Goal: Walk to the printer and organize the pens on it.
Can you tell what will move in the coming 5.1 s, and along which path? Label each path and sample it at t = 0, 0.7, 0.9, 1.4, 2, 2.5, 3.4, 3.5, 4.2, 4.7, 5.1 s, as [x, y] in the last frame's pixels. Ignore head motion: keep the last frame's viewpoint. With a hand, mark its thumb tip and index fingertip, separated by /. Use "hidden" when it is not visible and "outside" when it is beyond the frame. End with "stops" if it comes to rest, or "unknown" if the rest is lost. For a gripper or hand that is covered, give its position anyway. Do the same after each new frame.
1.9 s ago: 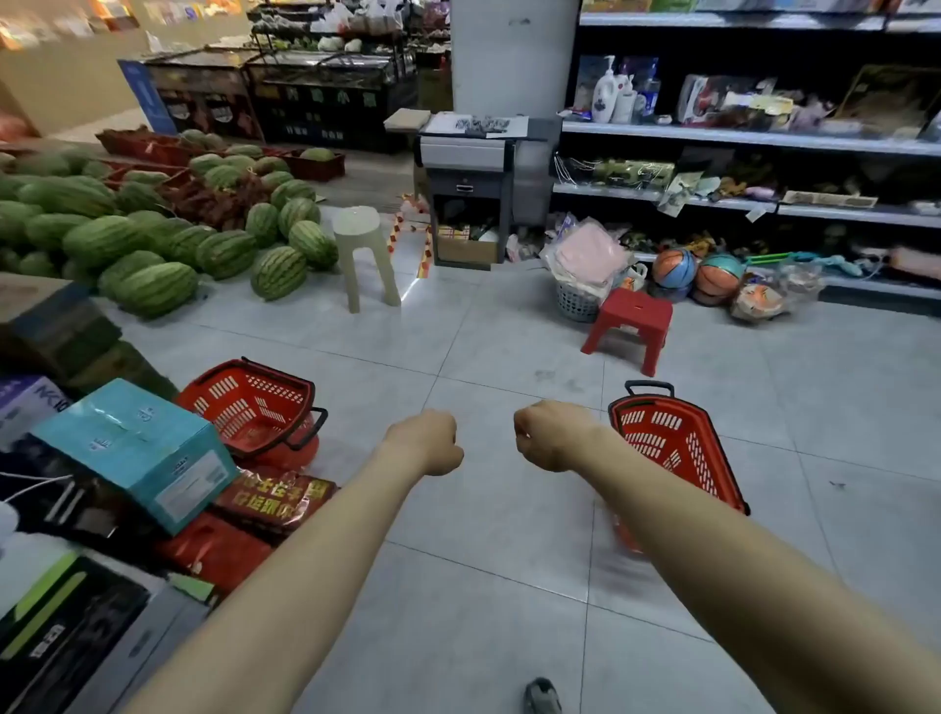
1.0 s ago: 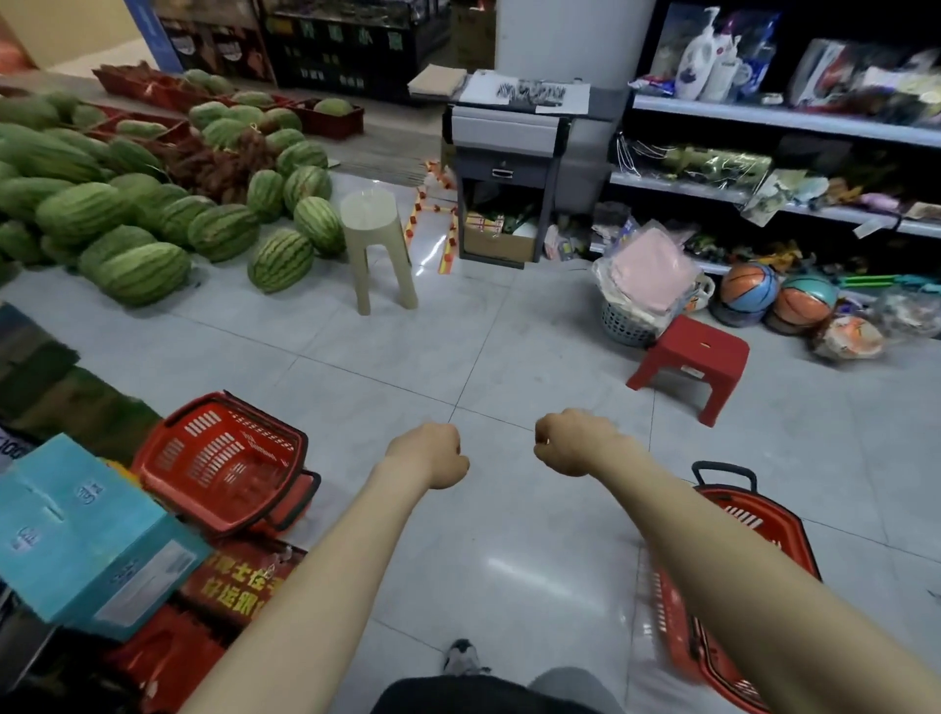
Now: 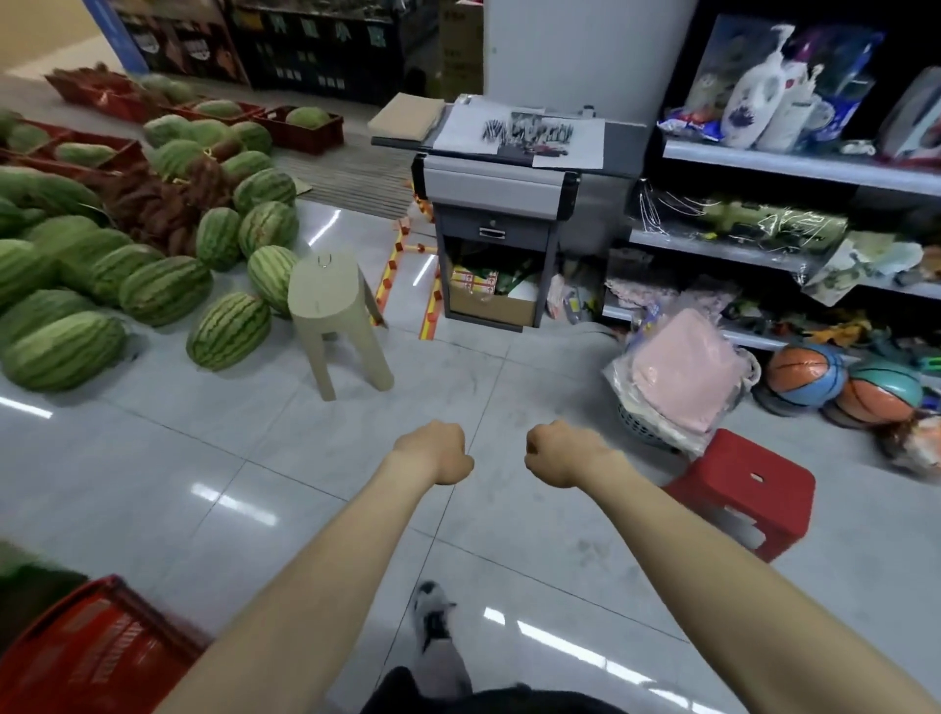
left hand: [460, 457]/[450, 463] [432, 282]/[425, 289] [447, 249]/[442, 256] [474, 180]/[468, 188] [461, 127]/[458, 135] [476, 118]/[472, 126] [517, 140]/[512, 144] [515, 143]/[510, 145] [518, 156]/[513, 162] [526, 149]/[528, 153] [493, 127]/[490, 132]
right hand: [539, 453]/[540, 453] [489, 276]/[493, 284] [505, 248]/[508, 257] [518, 174]/[520, 183] [492, 125]/[495, 134] [506, 117]/[510, 121] [546, 143]/[546, 138] [548, 145]/[546, 139] [546, 151]/[543, 147] stops

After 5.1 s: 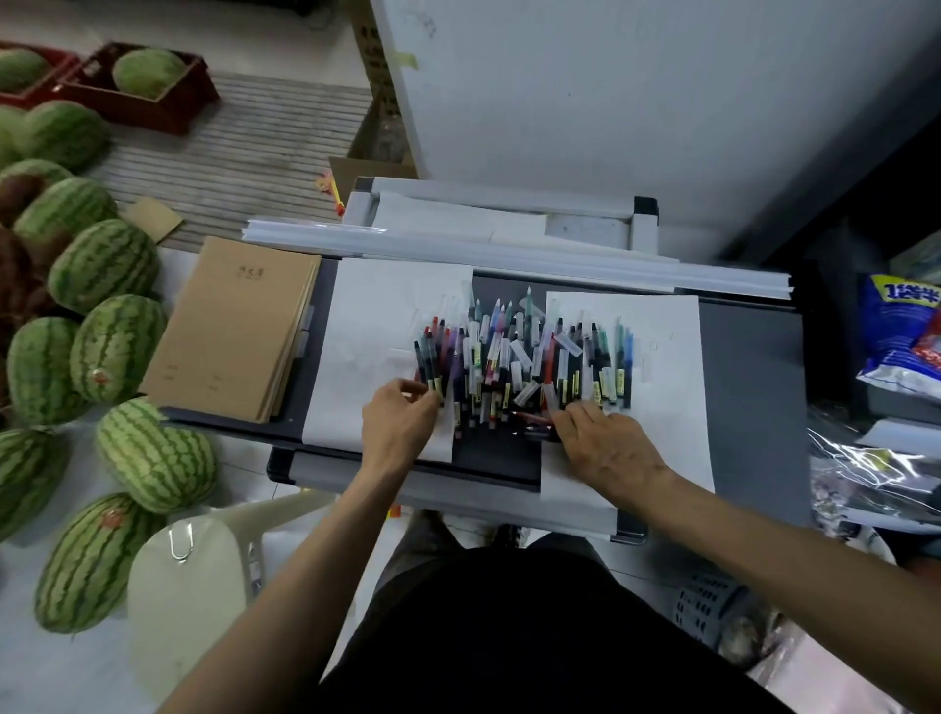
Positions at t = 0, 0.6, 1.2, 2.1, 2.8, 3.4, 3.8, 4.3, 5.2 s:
bunch of red and purple pens: [538, 425] [545, 380] [537, 353] [552, 385] [536, 426] [450, 391] [374, 373] [335, 330] [311, 319]
bunch of dark green and black pens: [428, 365] [438, 350] [435, 353] [436, 389] [494, 423] [399, 359] [326, 378] [338, 332] [338, 339]
left hand: [432, 391]/[427, 395] [442, 369]/[430, 374] [431, 370]/[437, 376] [445, 395]/[446, 385] [513, 390]/[500, 423] [423, 353]/[416, 382] [349, 364]/[348, 369] [350, 343]/[360, 348] [350, 341]/[337, 318]
right hand: [580, 435]/[562, 408] [566, 406]/[565, 398] [523, 365]/[530, 373] [536, 366]/[542, 410] [544, 390]/[534, 428] [449, 358]/[463, 387] [379, 355]/[379, 363] [363, 343]/[361, 340] [371, 338]/[382, 331]

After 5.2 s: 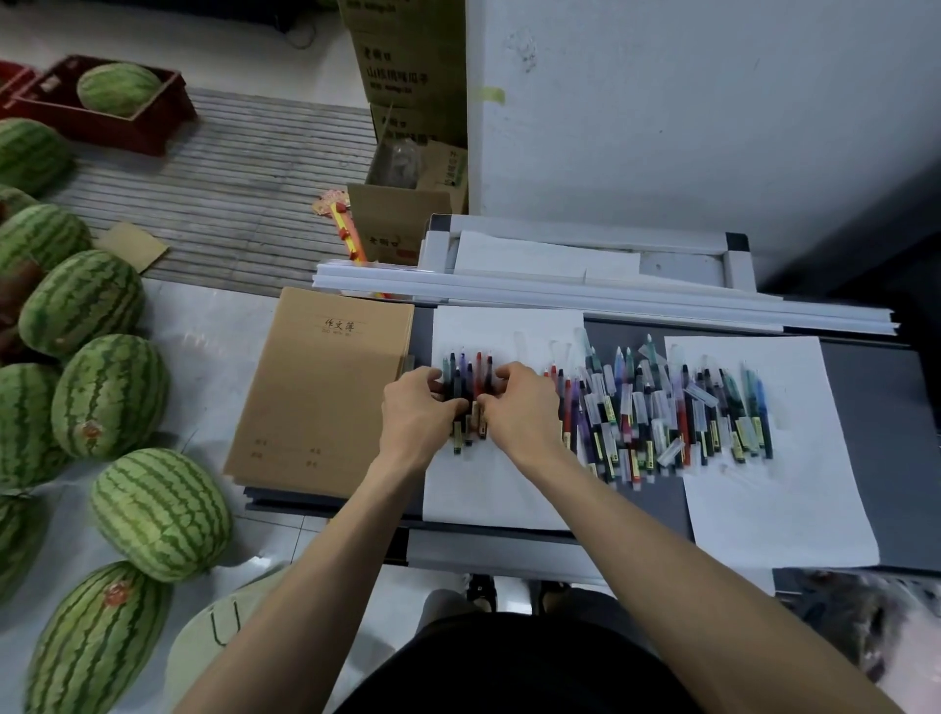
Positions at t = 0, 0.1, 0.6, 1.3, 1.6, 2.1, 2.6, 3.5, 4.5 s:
clear pen cap: hidden hidden hidden hidden [415, 389] [415, 389] [400, 396] [399, 387] [424, 372]
left hand: [463, 400]/[440, 373] [459, 402]/[437, 374] [458, 399]/[442, 378] [432, 424]/[428, 389] [384, 410]/[393, 375] [398, 424]/[397, 405] [412, 409]/[394, 394] [397, 391]/[394, 374] [413, 370]/[411, 362]
right hand: [485, 395]/[495, 386] [490, 396]/[497, 386] [502, 402]/[497, 401] [490, 414]/[491, 414] [463, 417]/[463, 414] [425, 401]/[427, 368] [415, 402]/[426, 372] [559, 408]/[540, 417] [537, 393]/[533, 381]

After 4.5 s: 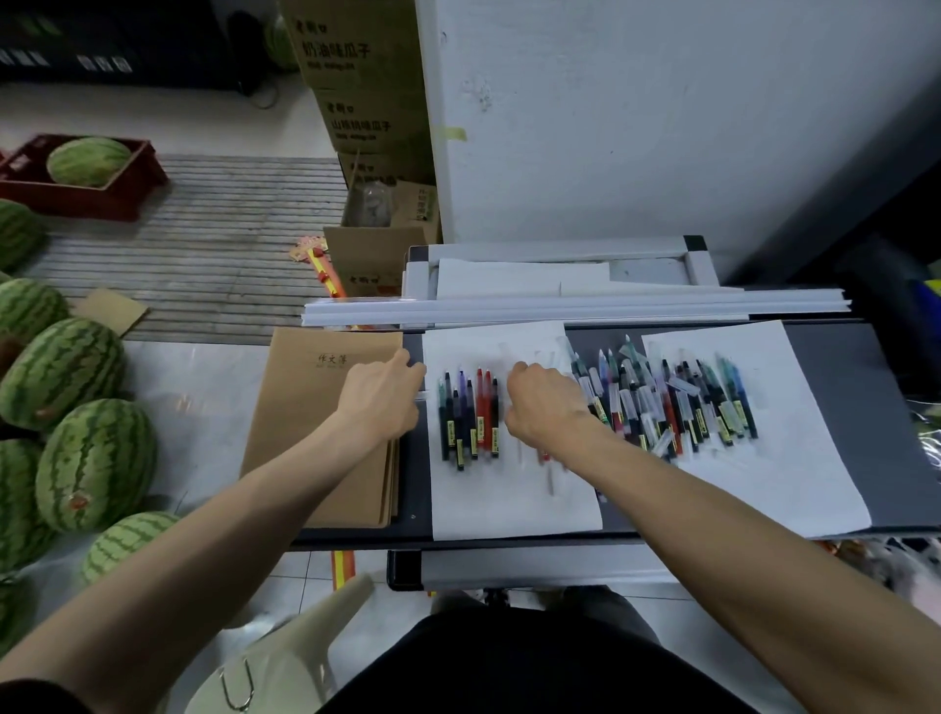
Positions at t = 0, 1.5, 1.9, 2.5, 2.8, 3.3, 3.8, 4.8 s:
clear pen cap: [419, 395] [451, 410] [457, 417] hidden hidden hidden hidden hidden
clear pen cap: hidden [552, 405] hidden hidden hidden [629, 479] hidden hidden
left hand: [408, 394]/[406, 386] [456, 406]/[462, 395] [461, 403]/[461, 402] [510, 422]/[505, 394] [511, 428]/[508, 402] [521, 419]/[507, 435] [489, 405]/[495, 427] [491, 409]/[490, 421]
right hand: [529, 402]/[524, 390] [546, 384]/[534, 392] [546, 391]/[538, 402] [517, 449]/[540, 451] [540, 436]/[552, 462] [615, 452]/[615, 472] [606, 462]/[594, 468] [561, 469]/[580, 509]

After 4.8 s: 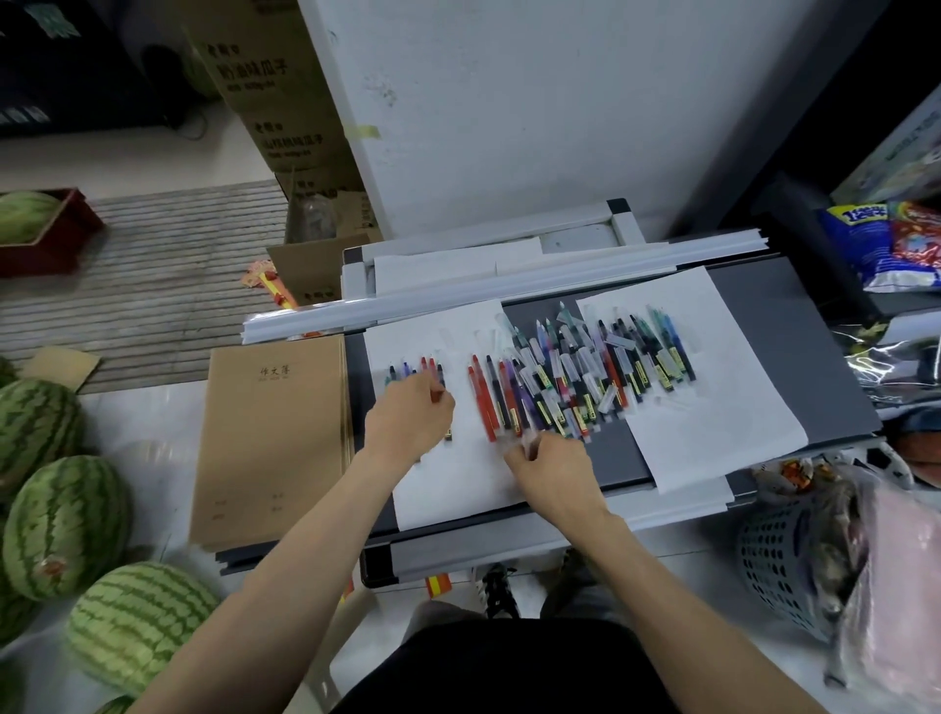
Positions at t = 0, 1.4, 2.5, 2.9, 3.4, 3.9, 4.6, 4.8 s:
clear pen cap: hidden hidden [603, 349] [648, 341] [753, 377] hidden hidden hidden
clear pen cap: hidden hidden [484, 315] [577, 322] hidden hidden [727, 301] [720, 306]
clear pen cap: hidden hidden [575, 319] [656, 348] hidden hidden hidden hidden
left hand: [436, 394]/[438, 406] [417, 352]/[426, 373] [480, 307]/[457, 323] [596, 323]/[609, 331] [675, 340]/[700, 353] [719, 298]/[740, 316] [717, 305]/[737, 305] [714, 305]/[727, 309]
right hand: [511, 440]/[534, 475] [475, 335]/[498, 330] [575, 326]/[567, 327] [633, 317]/[627, 335] [745, 355]/[733, 358] [761, 305]/[736, 324] [768, 312]/[746, 302] [762, 307]/[734, 304]

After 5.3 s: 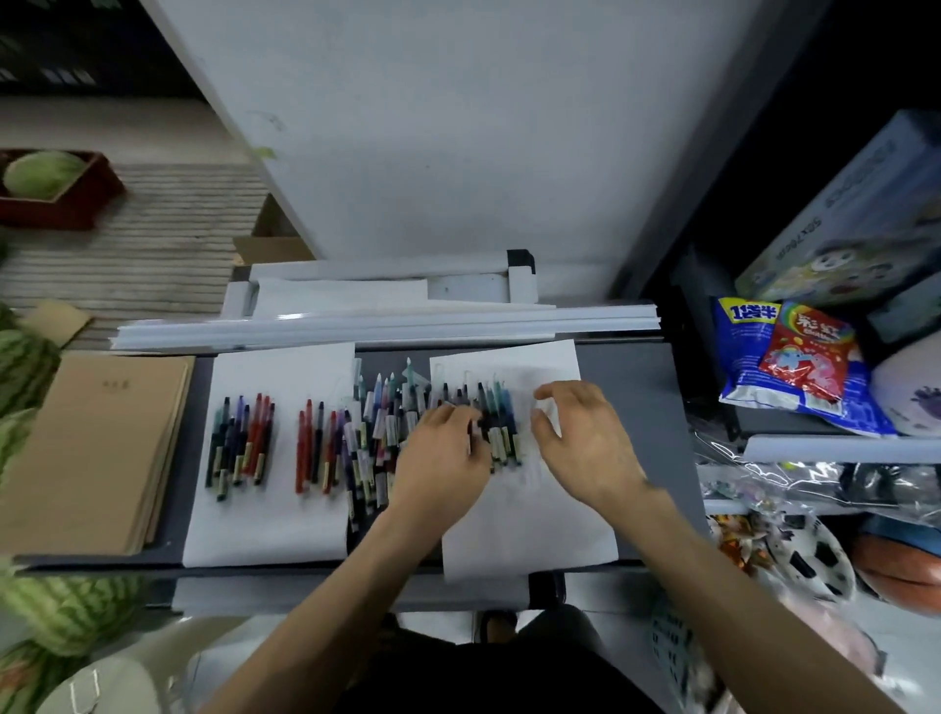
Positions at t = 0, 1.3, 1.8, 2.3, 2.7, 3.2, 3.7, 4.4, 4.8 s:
few teal and blue pens: [503, 421] [503, 421] [503, 421] [503, 421] [503, 421] [503, 421] [492, 401] [495, 390] [518, 397]
left hand: [478, 433]/[479, 410] [460, 463]/[462, 451] [449, 458]/[457, 445] [474, 458]/[473, 429] [553, 450]/[541, 416] [477, 445]/[466, 417] [457, 445]/[433, 453] [463, 445]/[435, 452] [494, 444]/[445, 455]
right hand: [542, 410]/[543, 395] [600, 455]/[598, 435] [487, 439]/[503, 438] [528, 441]/[537, 444] [570, 434]/[583, 445] [509, 428]/[526, 427] [481, 429]/[522, 408] [504, 423]/[503, 427] [520, 417]/[514, 429]

